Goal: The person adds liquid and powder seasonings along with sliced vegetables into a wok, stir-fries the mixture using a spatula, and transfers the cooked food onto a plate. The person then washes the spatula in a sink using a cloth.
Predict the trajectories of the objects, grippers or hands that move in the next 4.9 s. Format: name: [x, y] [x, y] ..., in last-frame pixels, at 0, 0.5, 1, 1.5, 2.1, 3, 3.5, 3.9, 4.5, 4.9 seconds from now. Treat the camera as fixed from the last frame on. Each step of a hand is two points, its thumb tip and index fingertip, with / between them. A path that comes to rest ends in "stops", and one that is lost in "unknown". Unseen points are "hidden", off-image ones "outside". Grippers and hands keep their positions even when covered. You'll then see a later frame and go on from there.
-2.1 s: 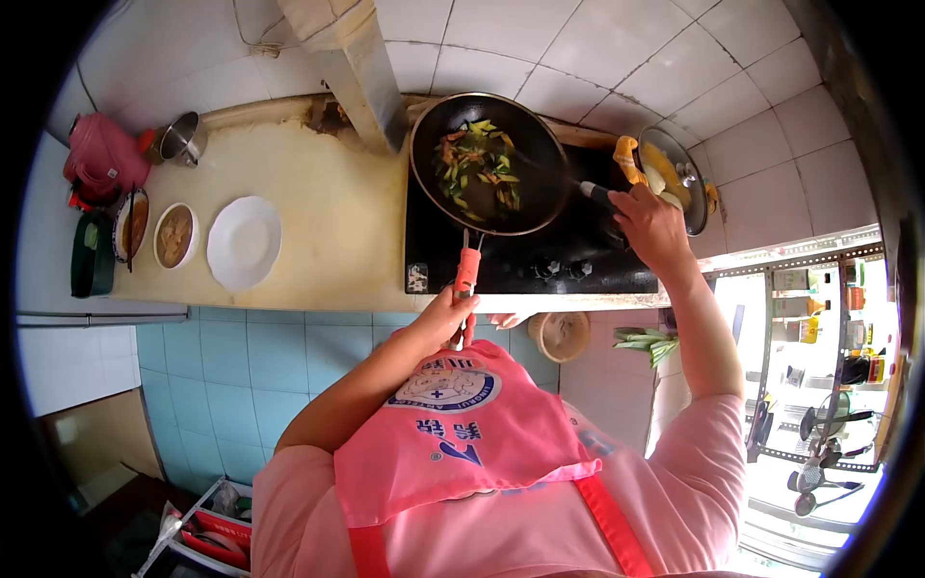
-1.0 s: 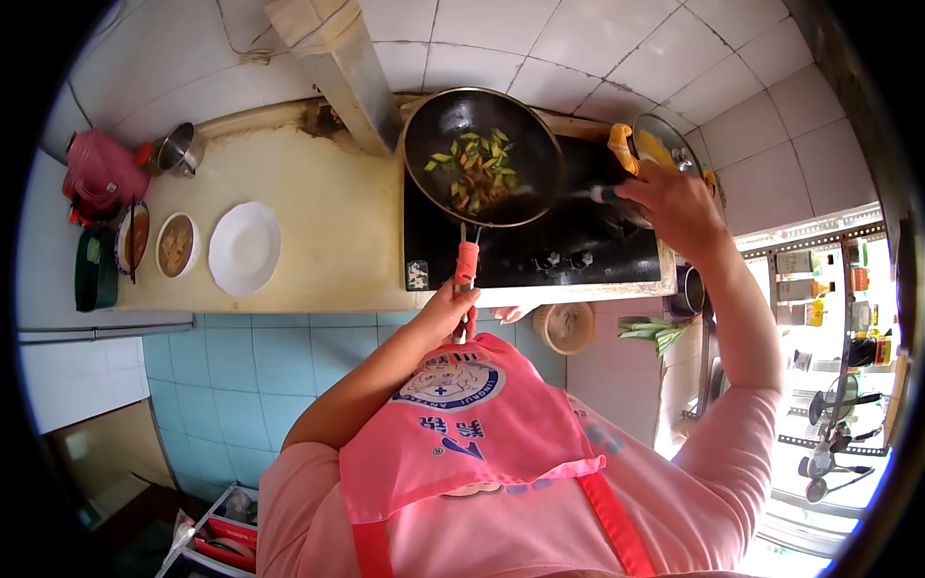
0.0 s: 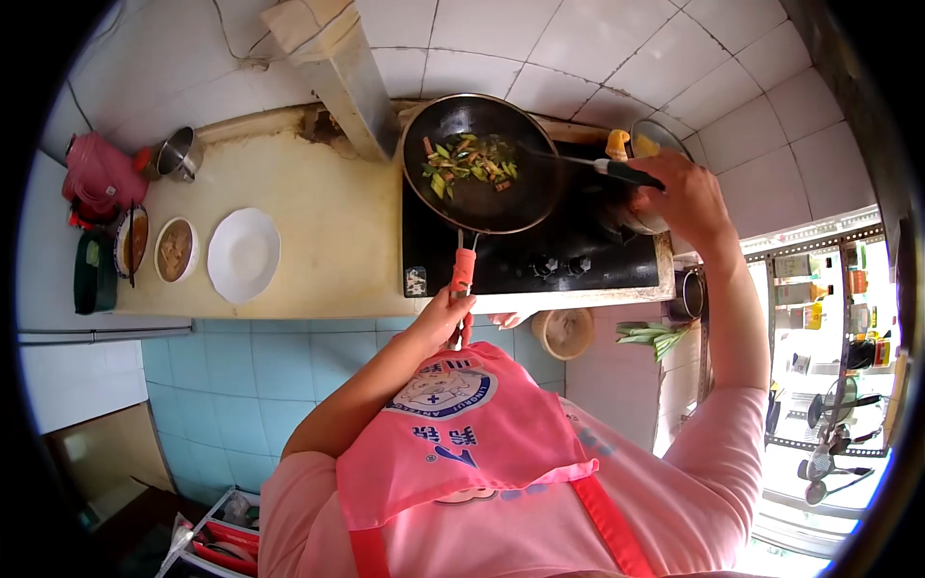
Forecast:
slotted metal spatula with green handle: [571, 159] [562, 180] [539, 189] [548, 177] [525, 175] [552, 221] [573, 146] [542, 179] [552, 222] [565, 160]
right hand: [649, 188]/[639, 163] [620, 204]/[615, 199] [609, 224]/[601, 197] [604, 221]/[602, 196] [565, 208]/[554, 189] [626, 241]/[613, 223] [630, 178]/[627, 157] [597, 203]/[593, 196] [637, 262]/[628, 235] [625, 210]/[623, 183]

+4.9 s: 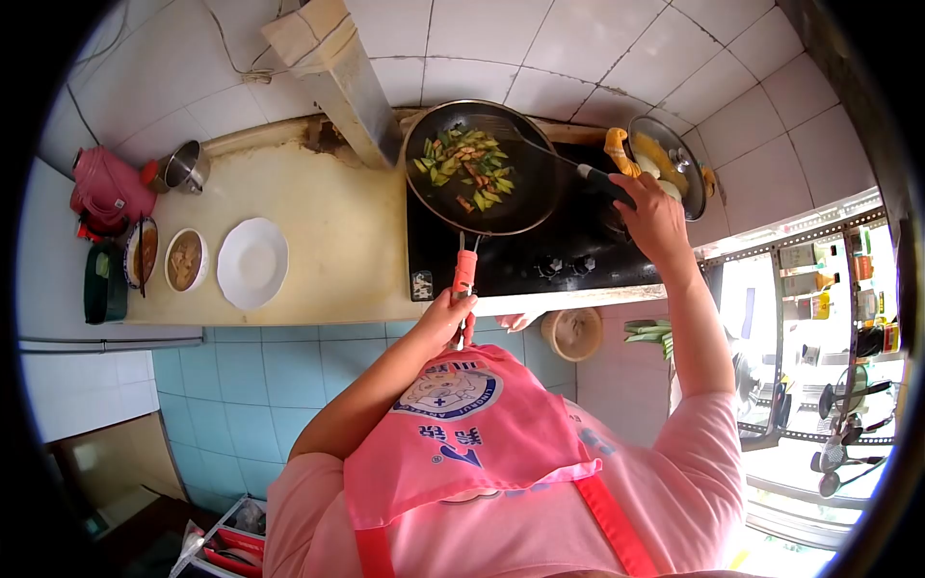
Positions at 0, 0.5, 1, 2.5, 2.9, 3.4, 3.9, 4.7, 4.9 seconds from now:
slotted metal spatula with green handle: [561, 159] [529, 175] [541, 182] [545, 215] [521, 213] stops
left hand: [475, 298]/[470, 301] [474, 298]/[469, 301] [474, 299]/[469, 301] [396, 302]/[412, 304] [383, 315]/[401, 317] [395, 319]/[413, 325] [431, 349]/[452, 348] [461, 309]/[468, 312] [476, 300]/[476, 312]
right hand: [621, 204]/[617, 177] [564, 222]/[568, 207] [610, 221]/[592, 192] [602, 266]/[595, 235] [545, 275]/[558, 245] [855, 322]/[897, 323] unknown

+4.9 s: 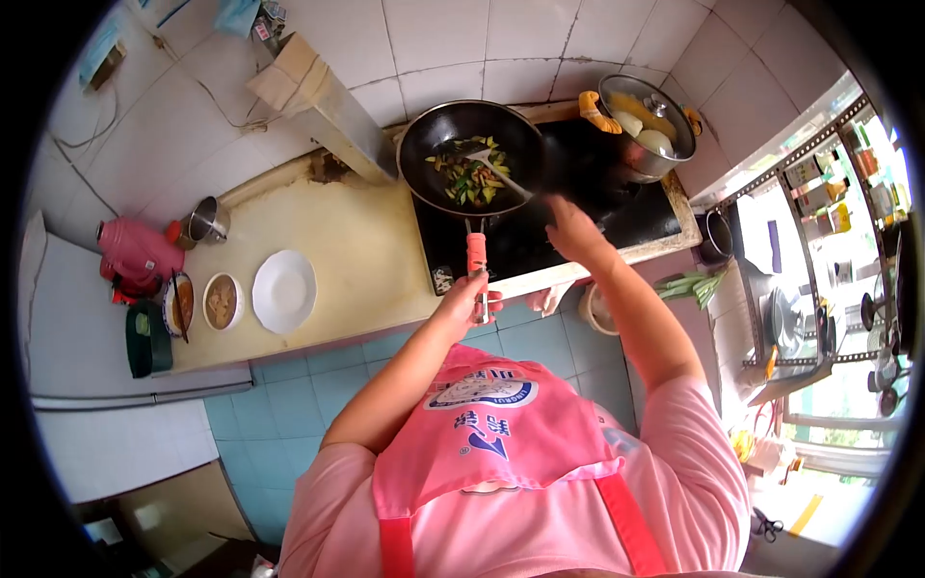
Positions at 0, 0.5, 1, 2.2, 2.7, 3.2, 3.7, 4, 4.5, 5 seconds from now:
slotted metal spatula with green handle: [517, 188] [532, 191] [549, 133] [523, 190] [559, 184] [541, 168] [554, 178] [536, 174] [521, 192] [510, 194]
left hand: [484, 271]/[489, 284] [489, 273]/[486, 278] [486, 273]/[484, 274] [484, 266]/[476, 269] [441, 302]/[439, 292] [460, 263]/[453, 266] [442, 275]/[435, 273] [461, 260]/[451, 261] [472, 260]/[464, 261] [430, 250]/[450, 256]
right hand: [550, 225]/[547, 195] [590, 216]/[578, 194] [601, 149]/[597, 137] [590, 226]/[585, 201] [612, 246]/[617, 219] [592, 232]/[599, 206] [605, 245]/[607, 218] [578, 231]/[583, 206] [557, 230]/[551, 229] [572, 242]/[567, 219]

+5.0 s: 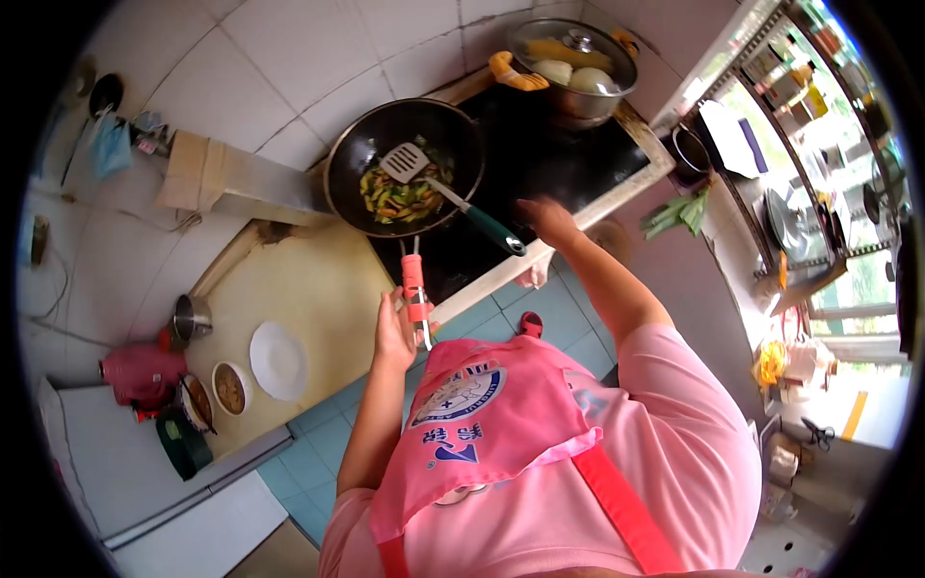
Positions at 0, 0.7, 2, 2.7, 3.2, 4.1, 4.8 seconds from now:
black wok with pink handle: [405, 168] [405, 168] [383, 254] [298, 447] [198, 432] [193, 413] [205, 370]
slotted metal spatula with green handle: [451, 198] [451, 198] [440, 331] [206, 488] [206, 488] [206, 488] [200, 415]
sliced green vegetable stir-fry: [402, 191] [402, 191] [390, 280] [315, 440] [211, 426] [208, 412] [221, 370]
left hand: [382, 292]/[406, 289] [373, 321]/[400, 312] [469, 417]/[461, 417] [416, 546]/[411, 543] [270, 527]/[268, 523] [262, 525]/[259, 522] [268, 484]/[263, 482]
right hand: [532, 221]/[519, 200] [515, 211]/[537, 211] [536, 379]/[521, 339] [406, 496]/[397, 489] [305, 367]/[313, 360] [257, 469]/[261, 473] [281, 424]/[257, 403]

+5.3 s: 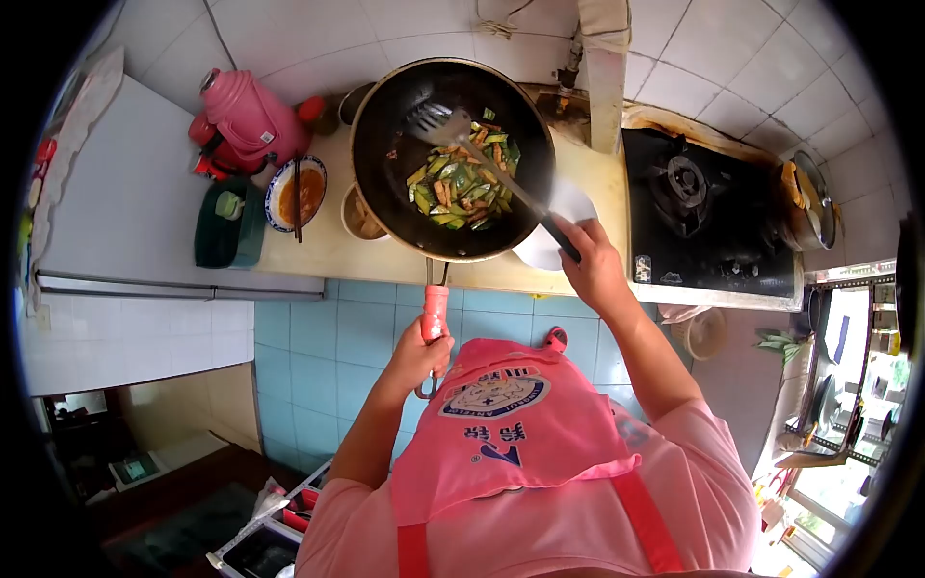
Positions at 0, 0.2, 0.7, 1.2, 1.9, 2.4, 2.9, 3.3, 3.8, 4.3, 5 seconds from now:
black wok with pink handle: [452, 159] [451, 163] [456, 174] [468, 173] [498, 171] [502, 166] [512, 165] [520, 167] [520, 164] [516, 162] [524, 164]
slotted metal spatula with green handle: [503, 178] [518, 210] [540, 239] [562, 245] [590, 249] [591, 256] [594, 272] [591, 285] [612, 274] [598, 261] [613, 266]
sliced green vegetable stir-fry: [462, 176] [461, 181] [472, 189] [476, 192] [505, 200] [510, 197] [523, 194] [537, 193] [537, 200] [547, 215] [550, 228]
left hand: [451, 341]/[444, 334] [449, 343]/[441, 337] [451, 350]/[443, 342] [457, 343]/[450, 338] [474, 329]/[467, 324] [471, 321]/[466, 309] [469, 316]/[463, 304] stops
right hand: [569, 253]/[559, 218] [589, 280]/[578, 246] [612, 298]/[601, 268] [617, 311]/[611, 279] [620, 313]/[618, 281] [623, 324]/[621, 294] [629, 332]/[622, 307] [626, 346]/[621, 324] [633, 341]/[634, 316] [622, 324]/[621, 296] [637, 326]/[636, 299]

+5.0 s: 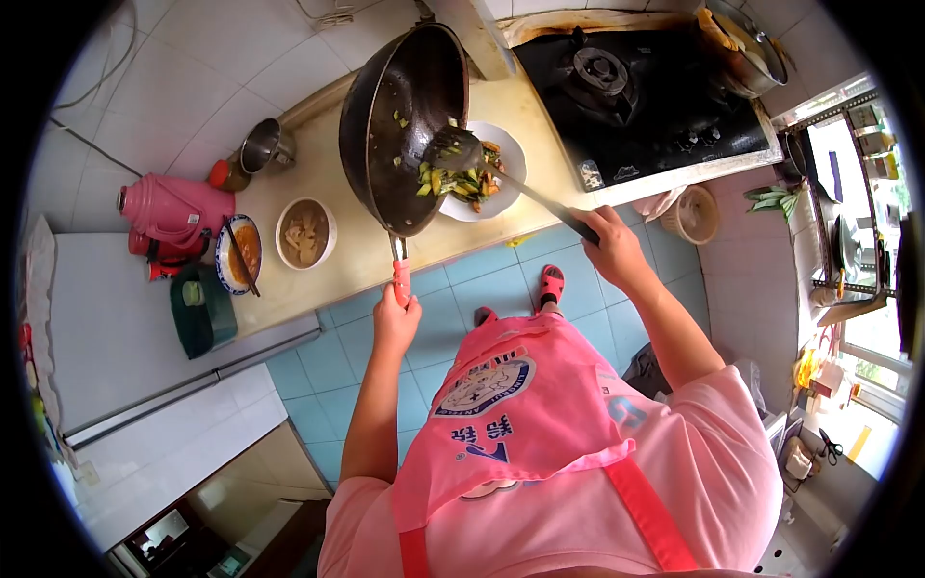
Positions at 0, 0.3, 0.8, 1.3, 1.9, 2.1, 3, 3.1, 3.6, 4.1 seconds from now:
black wok with pink handle: [405, 129] [404, 125] [392, 122] [397, 120] [394, 130] [395, 133] [396, 132] [392, 133] [357, 127] [324, 146]
slotted metal spatula with green handle: [520, 188] [531, 186] [509, 197] [536, 186] [536, 186] [557, 195] [551, 187] [558, 192] [546, 243] [535, 235]
left hand: [413, 298]/[402, 284] [412, 293]/[400, 282] [417, 295]/[405, 286] [410, 293]/[398, 281] [408, 308]/[394, 292] [406, 307]/[391, 290] [401, 306]/[388, 292] [398, 307]/[385, 293] [385, 304]/[376, 295] [377, 323]/[370, 321]
right hand: [592, 239]/[576, 211] [599, 248]/[590, 213] [586, 248]/[571, 218] [622, 243]/[605, 215] [623, 229]/[602, 202] [647, 243]/[625, 216] [639, 240]/[617, 212] [644, 249]/[624, 221] [617, 311]/[608, 285] [594, 301]/[588, 274]

